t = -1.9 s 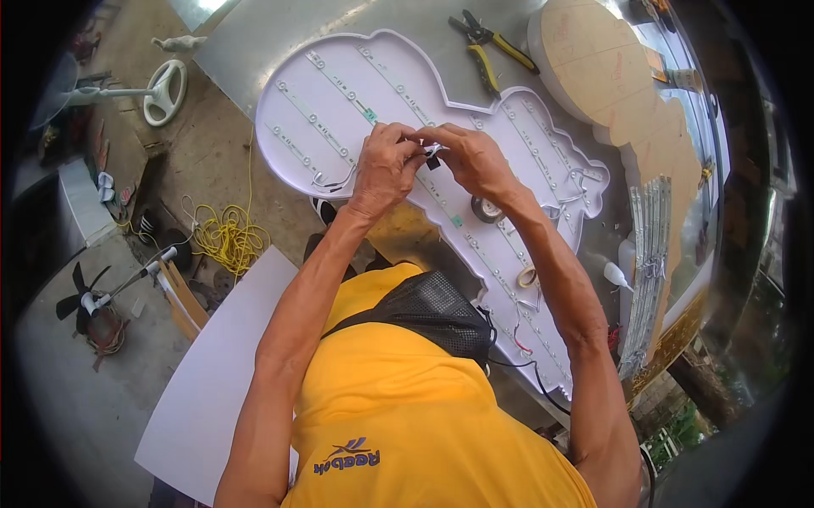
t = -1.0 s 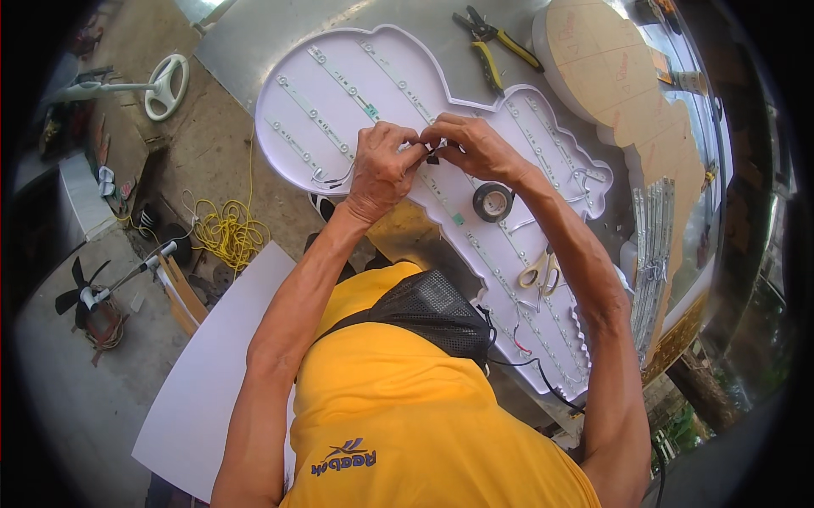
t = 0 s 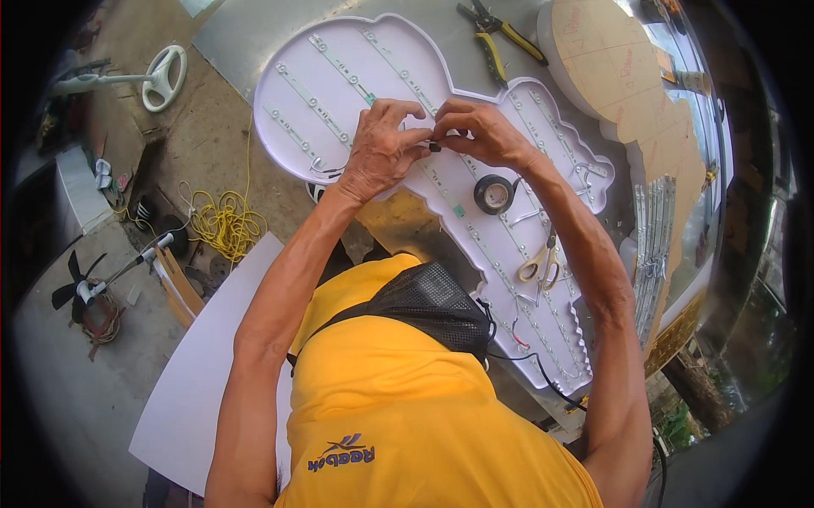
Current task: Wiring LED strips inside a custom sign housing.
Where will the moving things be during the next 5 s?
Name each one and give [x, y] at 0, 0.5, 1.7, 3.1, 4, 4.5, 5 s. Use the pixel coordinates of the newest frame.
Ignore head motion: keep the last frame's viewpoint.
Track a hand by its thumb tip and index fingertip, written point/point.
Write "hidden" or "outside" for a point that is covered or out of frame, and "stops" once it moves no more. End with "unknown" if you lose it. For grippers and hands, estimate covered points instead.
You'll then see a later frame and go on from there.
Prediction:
short piece of black tape: [434, 147] [430, 148] [430, 143] [427, 146] [429, 139] [429, 132] [427, 128]

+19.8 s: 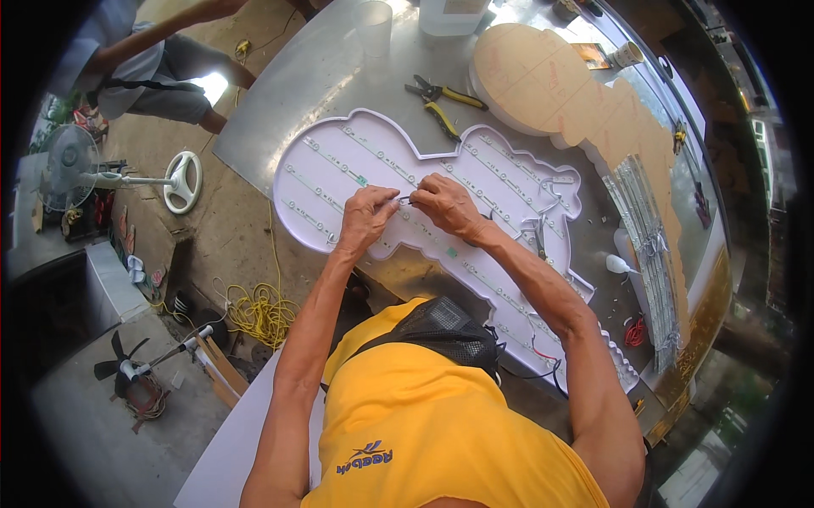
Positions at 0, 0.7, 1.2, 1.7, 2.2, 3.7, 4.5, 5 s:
left hand: [395, 206]/[397, 191] [402, 205]/[402, 201] [358, 230]/[361, 219] [335, 293]/[340, 284] [341, 332]/[349, 323] [606, 505]/[642, 468] [638, 453]/[662, 407] [641, 439]/[669, 386]
right hand: [418, 206]/[414, 198] [414, 204]/[412, 201] [473, 244]/[471, 236] [471, 361]/[466, 357] [445, 399]/[441, 396] unknown

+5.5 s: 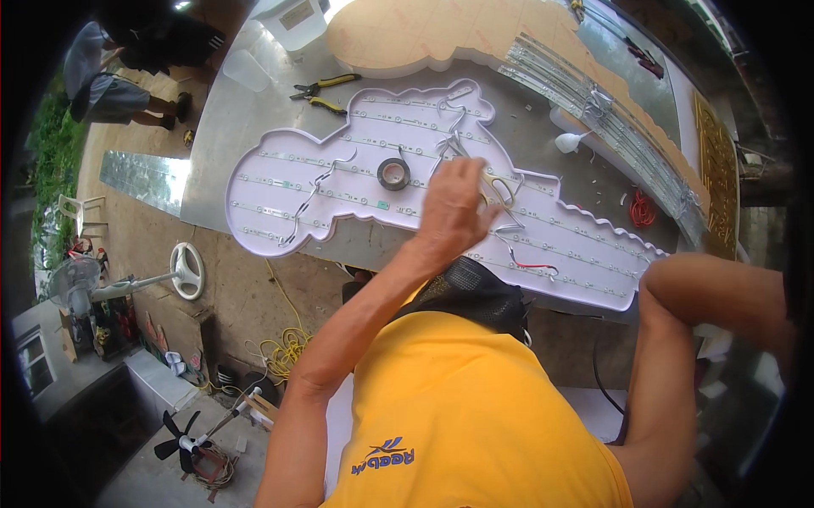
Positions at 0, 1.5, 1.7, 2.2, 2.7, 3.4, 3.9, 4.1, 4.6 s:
black electrical tape roll: [393, 174] [396, 251] stops
cream-handled scissors: [491, 184] [484, 176] [508, 141] [527, 132] [530, 140] stops
white wire with taped splices: [312, 194] [312, 194] [312, 194] [312, 194] [312, 194] [312, 194] [312, 194] [326, 168] [351, 167]
white zigzag wire lead: [511, 222] [511, 222] [511, 222] [511, 222] [502, 204] stops
left hand: [497, 211]/[484, 167] [397, 273]/[395, 234] [395, 275]/[392, 232] [392, 279]/[389, 233] [390, 278]/[389, 231] [384, 275]/[386, 232] [332, 195]/[328, 176] [339, 169]/[336, 151] [349, 168]/[350, 160]

